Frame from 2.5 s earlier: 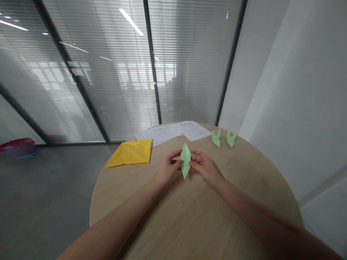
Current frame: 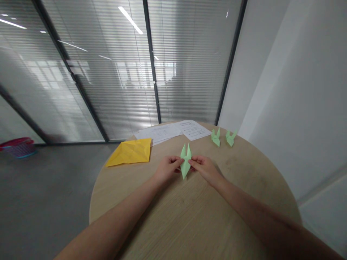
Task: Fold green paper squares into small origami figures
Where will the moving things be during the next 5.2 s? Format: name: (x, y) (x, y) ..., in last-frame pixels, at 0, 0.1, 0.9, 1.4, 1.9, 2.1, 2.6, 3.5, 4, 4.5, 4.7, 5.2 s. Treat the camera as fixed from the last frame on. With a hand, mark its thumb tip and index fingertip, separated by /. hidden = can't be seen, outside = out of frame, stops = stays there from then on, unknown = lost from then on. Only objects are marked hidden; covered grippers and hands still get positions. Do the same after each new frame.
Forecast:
green origami paper crane: (185, 161) (186, 162) (182, 173) (183, 169) (186, 157) (183, 154) (188, 159) (187, 170) (186, 173) stops
left hand: (186, 160)/(185, 165) (186, 160)/(184, 165) (183, 157)/(181, 163) (167, 145)/(166, 147) (183, 162)/(185, 161) (182, 162)/(185, 163) (186, 162)/(186, 163) (185, 162)/(183, 166) (180, 155)/(178, 159) (178, 156)/(179, 155) (179, 159)/(180, 155) (180, 162)/(178, 160)
right hand: (188, 161)/(187, 164) (188, 161)/(188, 164) (183, 171)/(186, 174) (185, 167)/(188, 170) (189, 161)/(189, 161) (186, 164)/(185, 163) (188, 162)/(194, 158) (184, 169)/(183, 171) (184, 174)/(182, 176) stops

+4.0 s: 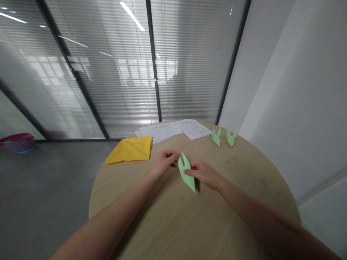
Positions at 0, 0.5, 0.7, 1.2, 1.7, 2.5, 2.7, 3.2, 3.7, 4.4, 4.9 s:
left hand: (180, 153)/(179, 157) (179, 155)/(179, 153) (179, 158)/(180, 153) (180, 160)/(178, 158) (180, 158)/(179, 158) (177, 151)/(179, 151) (180, 155)/(180, 157) (181, 155)/(180, 158) (184, 158)/(181, 163) (185, 161)/(180, 164) (183, 157)/(182, 157)

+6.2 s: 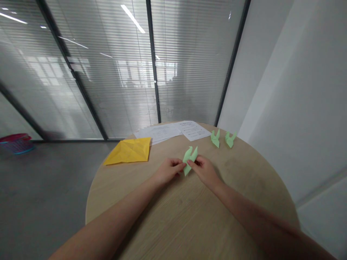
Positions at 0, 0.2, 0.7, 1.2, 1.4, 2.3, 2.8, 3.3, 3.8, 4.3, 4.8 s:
green origami paper crane: (189, 160) (187, 160) (184, 160) (187, 161) (188, 162) (187, 166) (188, 166) (187, 165) (181, 158) (194, 152) (228, 151)
left hand: (188, 164)/(185, 171) (186, 161)/(182, 167) (183, 158)/(183, 163) (185, 163)/(184, 169) (185, 165)/(184, 171) (188, 170)/(183, 176) (189, 172)/(182, 177) (189, 170)/(182, 175) (182, 160)/(179, 165) (178, 152)/(181, 163) (179, 152)/(182, 163)
right hand: (188, 161)/(190, 166) (188, 161)/(188, 165) (196, 152)/(189, 159) (197, 153)/(196, 152) (196, 154)/(195, 153) (190, 159)/(190, 164) (192, 157)/(191, 160) (193, 156)/(192, 160) (193, 157)/(193, 154) (202, 149)/(202, 149) (234, 147)/(235, 147)

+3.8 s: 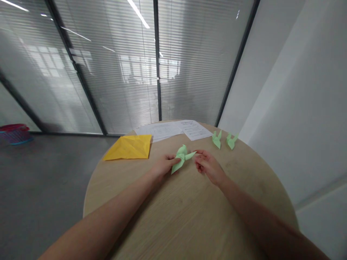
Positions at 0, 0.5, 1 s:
green origami paper crane: (182, 157) (195, 152) (229, 152)
left hand: (183, 159)/(180, 164) (180, 151)/(181, 162) (180, 151)/(182, 162)
right hand: (195, 157)/(194, 153) (204, 149)/(203, 149) (236, 149)/(236, 149)

